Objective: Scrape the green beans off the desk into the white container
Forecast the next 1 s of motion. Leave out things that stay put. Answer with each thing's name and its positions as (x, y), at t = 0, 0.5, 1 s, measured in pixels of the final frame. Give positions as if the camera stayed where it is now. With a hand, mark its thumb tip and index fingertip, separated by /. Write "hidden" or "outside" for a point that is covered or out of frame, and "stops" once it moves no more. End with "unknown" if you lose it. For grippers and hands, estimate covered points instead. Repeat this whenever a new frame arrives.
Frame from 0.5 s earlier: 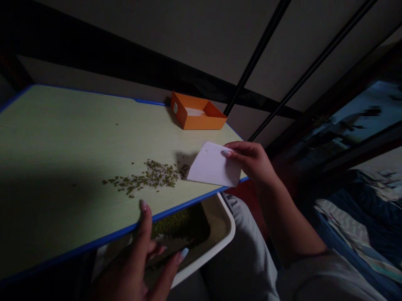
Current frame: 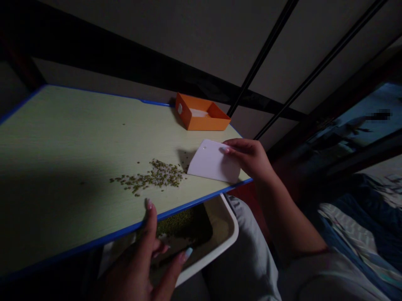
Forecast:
white plastic scraper: (214, 162) (213, 165) (220, 174)
right hand: (221, 150)/(220, 148) (219, 152)/(217, 151) (227, 160)/(226, 159)

